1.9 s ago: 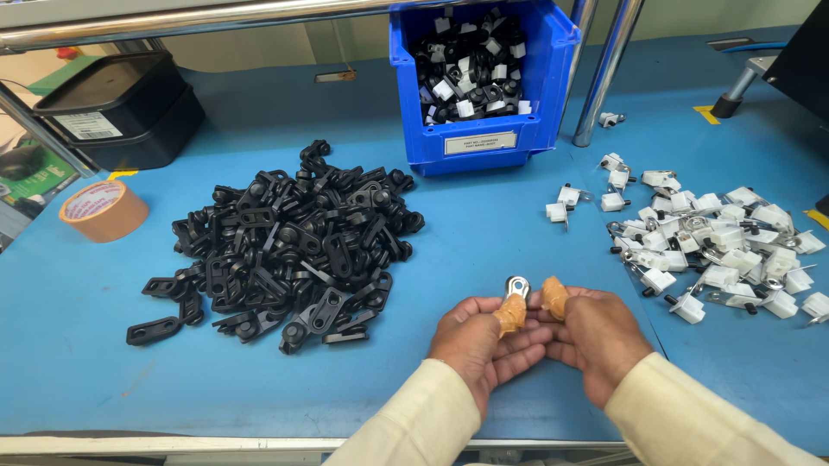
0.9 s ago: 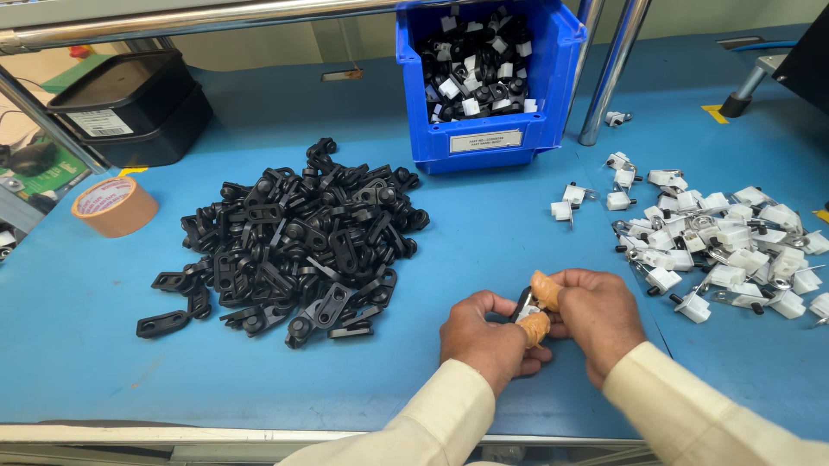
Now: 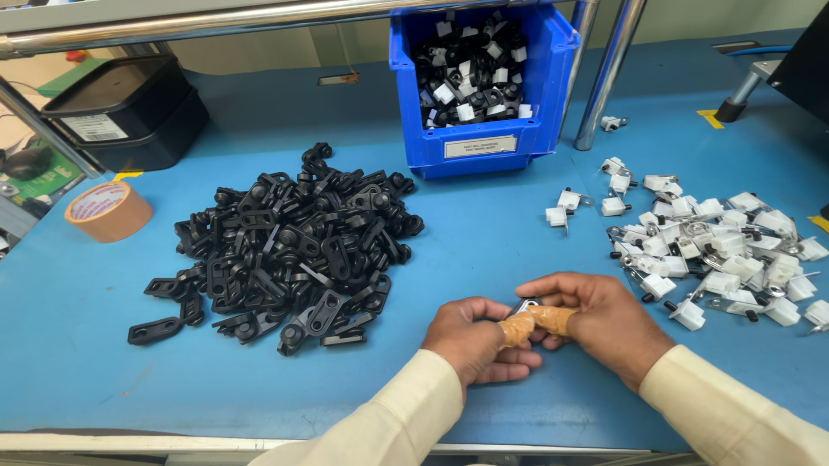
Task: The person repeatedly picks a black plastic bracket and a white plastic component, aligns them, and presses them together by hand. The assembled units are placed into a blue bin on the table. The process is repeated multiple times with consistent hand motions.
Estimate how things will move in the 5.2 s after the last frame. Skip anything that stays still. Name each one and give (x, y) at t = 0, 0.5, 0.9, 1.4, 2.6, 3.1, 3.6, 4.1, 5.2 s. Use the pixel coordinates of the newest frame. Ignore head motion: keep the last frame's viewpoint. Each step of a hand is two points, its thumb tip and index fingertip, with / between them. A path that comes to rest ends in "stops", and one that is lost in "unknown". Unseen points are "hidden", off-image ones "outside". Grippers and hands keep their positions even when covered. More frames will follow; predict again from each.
black plastic bracket: hidden hidden hidden hidden (425, 192) (522, 287) (530, 323) (551, 324) (544, 322)
white plastic component with metal tab: (556, 217) (556, 217) (556, 217) (549, 261) (575, 290) (578, 298) (579, 303) (563, 297) (545, 303)
left hand: (519, 327)/(513, 316) (506, 346)/(506, 319) (457, 320)/(457, 306) (345, 207)/(345, 193) (414, 203)/(409, 198) (531, 306)/(511, 270) (527, 296)/(507, 300) (533, 311)/(522, 303) (518, 298)/(525, 307)
right hand: (537, 314)/(520, 296) (541, 307)/(533, 306) (572, 153)/(566, 135) (543, 271)/(544, 254) (570, 305)/(581, 276) (579, 318)/(580, 282) (575, 315)/(582, 285) (565, 313)/(564, 287) (539, 315)/(537, 289)

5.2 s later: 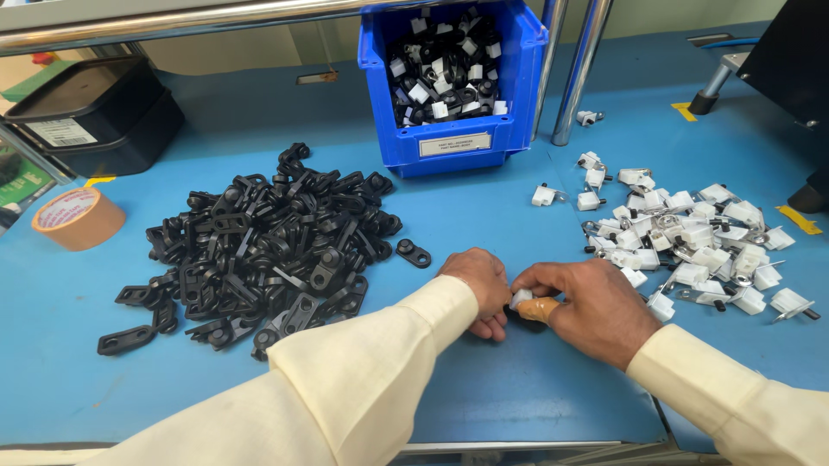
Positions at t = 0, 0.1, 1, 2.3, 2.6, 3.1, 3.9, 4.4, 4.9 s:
black plastic bracket: (525, 317) (524, 316) (511, 307) (505, 296) (490, 298) (499, 310) (499, 291) (499, 292) (490, 296)
white plastic component with metal tab: (522, 299) (523, 297) (516, 288) (512, 297) (500, 295) stops
left hand: (499, 294)/(506, 303) (504, 290)/(507, 299) (501, 318)/(500, 317) (511, 321)/(503, 317) (505, 315)/(478, 298) (512, 322)/(501, 290) (508, 322)/(501, 286) (504, 319)/(490, 289) (496, 326)/(491, 300)
right hand: (519, 311)/(517, 285) (518, 309)/(516, 283) (535, 297)/(516, 279) (528, 287)/(519, 285) (529, 283)/(517, 290) (521, 297)/(524, 306) (535, 318)/(520, 315) (530, 318)/(518, 313) (534, 313)/(516, 309)

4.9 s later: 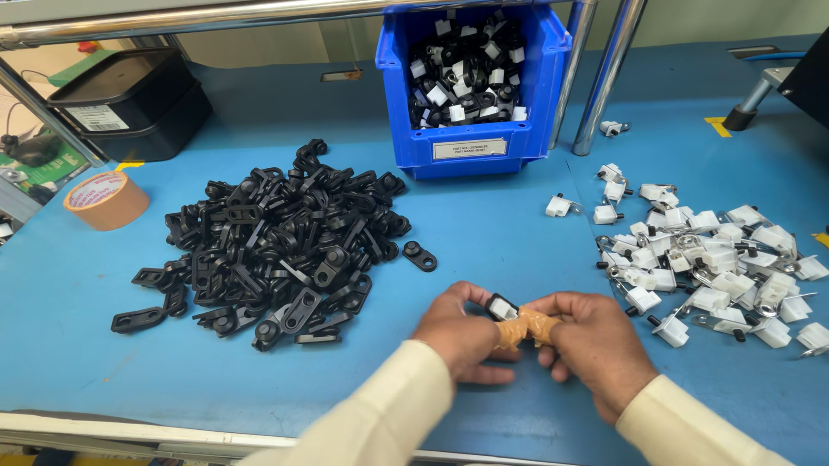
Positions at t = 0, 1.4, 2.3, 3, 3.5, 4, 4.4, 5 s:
black plastic bracket: (496, 304) (517, 292) (521, 300) (523, 297) (526, 299) (513, 303) (491, 127) hidden
white plastic component with metal tab: (503, 309) (518, 288) (529, 304) (525, 297) (532, 300) (522, 296) (479, 126) hidden
left hand: (499, 335)/(496, 308) (504, 309)/(505, 303) (528, 319)/(514, 311) (514, 313)/(517, 315) (520, 332)/(514, 309) (517, 318)/(512, 304) (457, 315)/(452, 303) (399, 276)/(423, 246)
right hand: (540, 325)/(521, 320) (544, 299)/(530, 292) (543, 289)/(533, 294) (550, 295)/(535, 288) (547, 302)/(526, 277) (547, 294)/(531, 285) (521, 159)/(520, 135) (574, 200)/(574, 176)

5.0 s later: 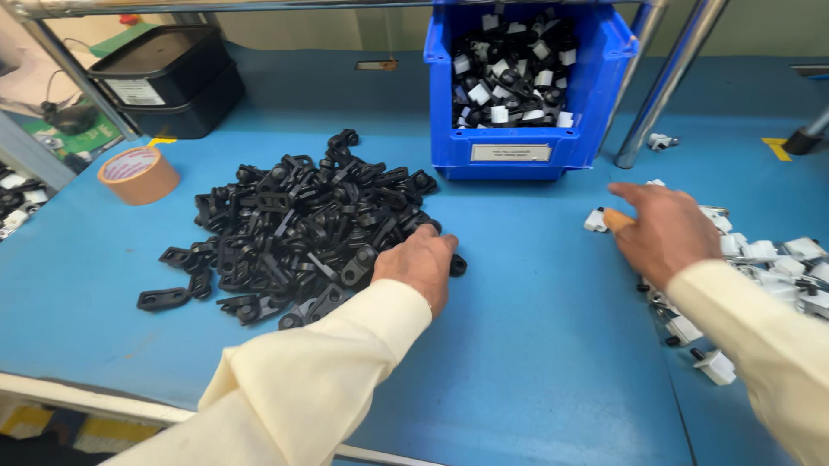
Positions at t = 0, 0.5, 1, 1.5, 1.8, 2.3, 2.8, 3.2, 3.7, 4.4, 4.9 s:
black plastic bracket: (455, 264) (489, 292) (502, 313) (509, 323) (521, 329) (544, 334) (536, 331) (522, 320) (525, 314) (537, 332) (537, 333)
white plastic component with metal tab: (597, 220) (562, 255) (567, 278) (568, 291) (567, 287) (554, 306) (546, 308) (539, 320) (538, 304) stops
left hand: (421, 277)/(448, 248) (473, 313)/(476, 287) (481, 308)/(489, 302) (484, 317)/(474, 319) (493, 314)/(497, 305) (521, 326)/(504, 331) (519, 321)/(513, 334) (505, 307)/(514, 316) (514, 336)/(515, 335) (512, 322)/(521, 322) (519, 319)/(519, 318)
right hand: (610, 214)/(613, 189) (549, 274)/(563, 243) (541, 290)/(558, 261) (558, 305)/(562, 271) (559, 301)/(571, 270) (555, 320)/(556, 293) (545, 324)/(552, 290) (542, 331)/(534, 299) (552, 318)/(537, 292) (547, 315)/(525, 291) (536, 300)/(534, 287)

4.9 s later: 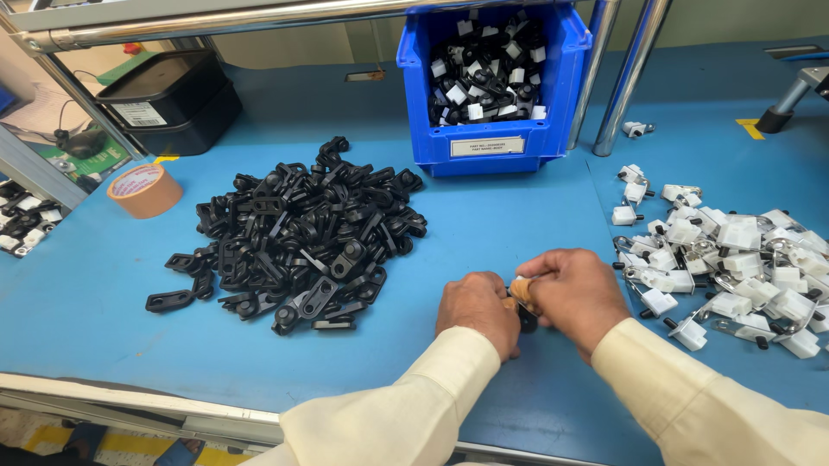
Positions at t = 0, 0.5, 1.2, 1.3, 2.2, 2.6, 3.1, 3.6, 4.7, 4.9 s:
black plastic bracket: (525, 317) (512, 303) (519, 311) (518, 314) (525, 315) (523, 315) (496, 305) stops
white plastic component with metal tab: (517, 290) (515, 287) (515, 287) (516, 288) (521, 298) (518, 298) (500, 296) (509, 307) stops
left hand: (508, 305)/(507, 305) (503, 314)/(497, 308) (509, 311)/(501, 317) (509, 309)/(501, 315) (511, 315)/(510, 307) (522, 320)/(511, 287) (508, 321)/(491, 289) (525, 326)/(510, 298) (517, 319)/(502, 297) (517, 327)/(506, 301)
right hand: (524, 287)/(522, 275) (531, 289)/(514, 278) (530, 291)/(511, 281) (525, 287)/(512, 281) (530, 285)/(523, 275) (531, 288)/(525, 274) (540, 276)/(528, 285) (539, 302)/(523, 302) (539, 310)/(531, 317) (544, 313)/(529, 312)

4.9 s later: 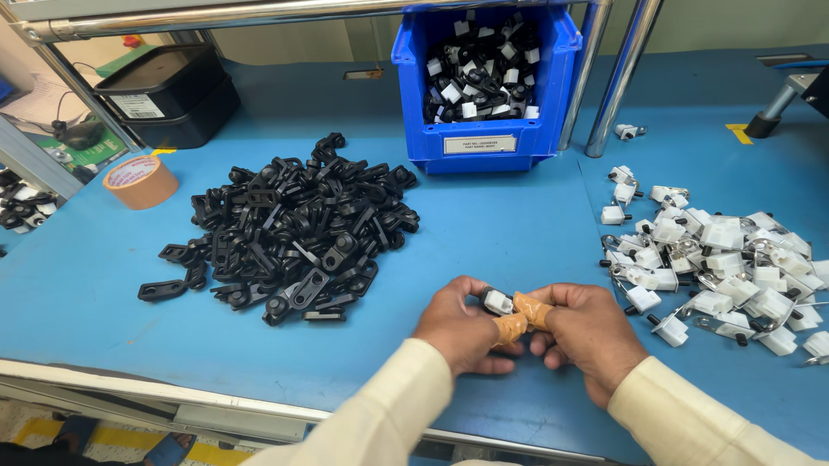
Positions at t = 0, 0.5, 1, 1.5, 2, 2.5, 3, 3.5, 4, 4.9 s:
black plastic bracket: (488, 299) (511, 297) (508, 284) (504, 287) (503, 295) (511, 301) (515, 300) (515, 299) stops
white plastic component with metal tab: (497, 303) (509, 287) (508, 277) (505, 285) (507, 295) (516, 300) (519, 299) (516, 298) stops
left hand: (506, 323)/(497, 297) (494, 294)/(513, 302) (493, 302)/(503, 294) (495, 315)/(501, 302) (496, 326)/(499, 308) (507, 320)/(504, 310) (515, 316)/(504, 310) (506, 315)/(502, 311) (485, 320)/(500, 309) (486, 320)/(497, 307)
right hand: (533, 309)/(519, 308) (544, 274)/(530, 286) (540, 297)/(525, 291) (534, 298)/(515, 293) (522, 287)/(520, 295) (525, 281)/(521, 296) (533, 267)/(528, 293) (526, 276)/(515, 282) (536, 309)/(521, 288) (533, 302)/(522, 284)

